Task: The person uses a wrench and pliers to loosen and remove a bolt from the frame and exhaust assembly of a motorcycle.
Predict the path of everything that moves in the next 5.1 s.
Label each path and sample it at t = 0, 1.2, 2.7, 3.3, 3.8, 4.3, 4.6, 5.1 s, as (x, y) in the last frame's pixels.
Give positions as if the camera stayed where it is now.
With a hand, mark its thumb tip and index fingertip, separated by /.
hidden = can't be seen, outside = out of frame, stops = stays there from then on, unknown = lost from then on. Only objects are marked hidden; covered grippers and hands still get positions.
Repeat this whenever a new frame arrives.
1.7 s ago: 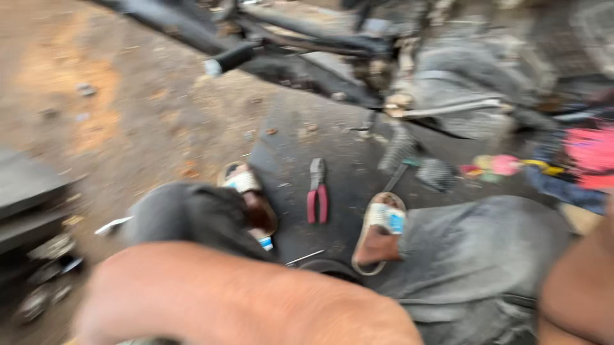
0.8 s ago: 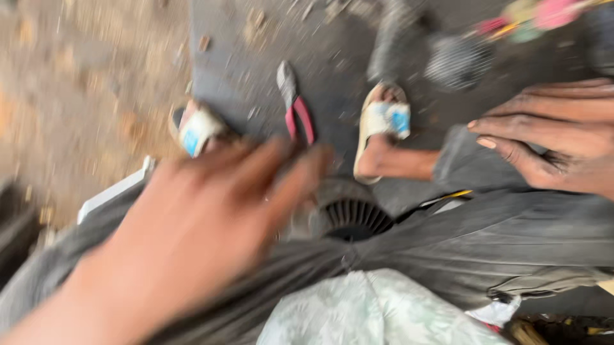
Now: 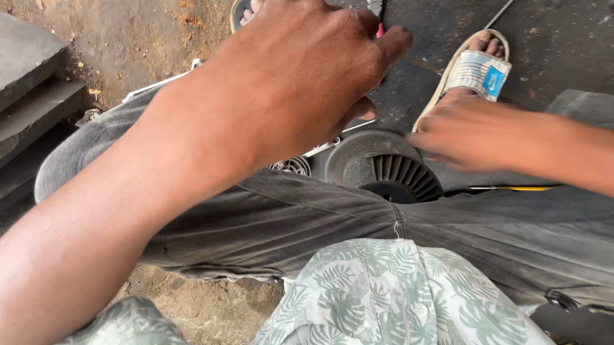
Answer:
silver ring wrench: (321, 149) (315, 193) (336, 1) (290, 46) outside outside outside outside
left hand: (361, 110)/(379, 44) (331, 122)/(347, 71) (312, 13)/(315, 15) outside outside outside outside outside
right hand: (439, 154)/(425, 137) (323, 190)/(318, 178) (340, 2)/outside outside (288, 31)/(270, 14) (215, 7)/(191, 16) outside outside

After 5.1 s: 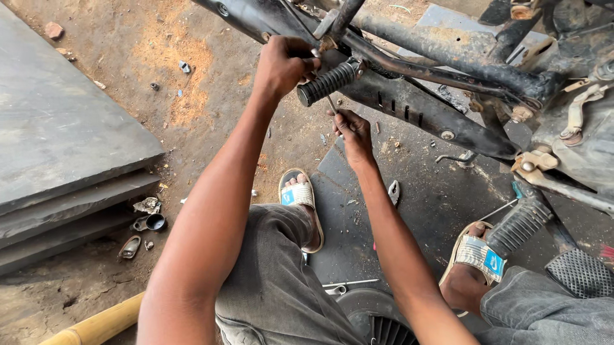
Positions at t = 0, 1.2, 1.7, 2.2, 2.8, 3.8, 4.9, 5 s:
silver ring wrench: (329, 100) (325, 100) (345, 103) (335, 102) (318, 72) hidden (328, 78) (326, 82)
left hand: (315, 58)/(317, 52) (310, 59)/(312, 55) (323, 58)/(323, 53) (324, 59)/(324, 50) (322, 56)/(310, 51) (319, 50)/(310, 51) (333, 58)/(326, 53) (335, 60)/(327, 54)
right hand: (336, 115)/(328, 115) (328, 110)/(320, 117) (360, 136)/(352, 138) (337, 121)/(334, 118) (301, 93)/(311, 84) (300, 91)/(308, 76) (325, 114)/(329, 117) (323, 101)/(328, 101)

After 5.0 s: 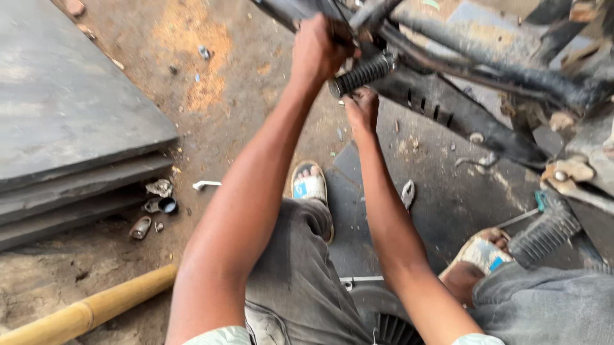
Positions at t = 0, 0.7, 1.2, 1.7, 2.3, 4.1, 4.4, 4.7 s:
silver ring wrench: (347, 69) (345, 55) (363, 90) (364, 86) (365, 80) hidden (329, 81) (327, 79)
red-handled pliers: (408, 198) (408, 198) (408, 198) (408, 198) (408, 198) (390, 203) (372, 210) (359, 171)
left hand: (358, 46)/(350, 39) (348, 28)/(342, 23) (353, 41)/(347, 44) (356, 36)/(344, 27) (357, 23)/(352, 24) unknown
right hand: (342, 89)/(347, 89) (341, 76)/(340, 85) (363, 119)/(362, 123) (325, 70)/(332, 67) (363, 98)/(365, 105) (372, 217)/(400, 211) (362, 208)/(365, 209) (357, 193)/(351, 174)

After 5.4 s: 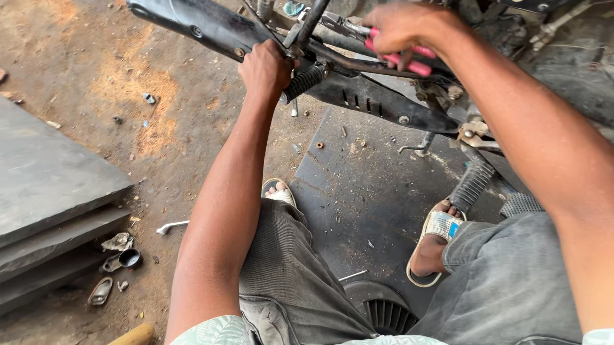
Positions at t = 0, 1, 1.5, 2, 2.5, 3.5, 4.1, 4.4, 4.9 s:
silver ring wrench: (295, 102) (302, 104) (302, 104) (297, 85) (299, 101) (312, 108) (320, 98) (319, 100) (323, 88)
left hand: (298, 62)/(277, 65) (301, 66)/(284, 71) (301, 65)/(287, 69) (296, 82)/(292, 76) (287, 71)/(287, 76) (294, 83)/(301, 83) (302, 80)/(319, 91) (309, 87)/(325, 98) (362, 104)/(357, 113)
right hand: (393, 49)/(379, 48) (379, 41)/(352, 25) (370, 52)/(350, 26) (374, 49)/(357, 24) (374, 42)/(355, 28) (372, 39)/(355, 25) (373, 43)/(355, 32) (371, 45)/(354, 34) (372, 38)/(349, 16)

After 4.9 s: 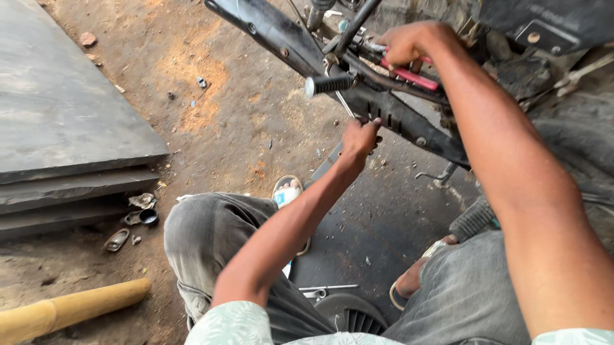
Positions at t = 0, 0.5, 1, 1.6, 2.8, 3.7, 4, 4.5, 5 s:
silver ring wrench: (342, 102) (352, 116) (350, 117) (312, 99) (293, 69) (330, 110) (315, 93) (300, 89) (290, 72)
left hand: (374, 123)/(369, 130) (332, 92)/(343, 94) (335, 94)/(345, 96) (315, 94)/(316, 91) (300, 71)/(289, 56) (330, 96)/(333, 98) (315, 87)/(320, 78) (299, 88)/(308, 78) (294, 68)/(302, 64)
right hand: (393, 64)/(378, 43) (391, 69)/(379, 47) (399, 71)/(390, 56) (397, 68)/(384, 48) (395, 67)/(383, 61) (403, 65)/(385, 53) (401, 68)/(384, 48) stops

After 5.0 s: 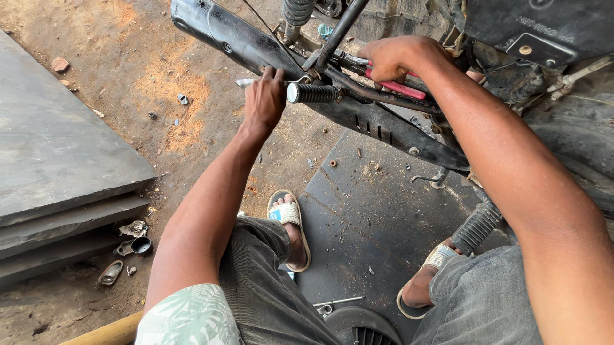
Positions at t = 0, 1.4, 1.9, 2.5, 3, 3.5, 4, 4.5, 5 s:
silver ring wrench: (273, 82) (284, 99) (281, 90) (307, 123) (276, 88) (313, 120) (285, 93) (320, 121) (288, 95)
left hand: (277, 78)/(285, 74) (283, 92)/(288, 89) (286, 86)/(287, 81) (308, 105)/(309, 112) (286, 83)/(287, 78) (309, 104)/(316, 106) (291, 89)/(296, 84) (312, 105)/(317, 101) (294, 94)/(297, 88)

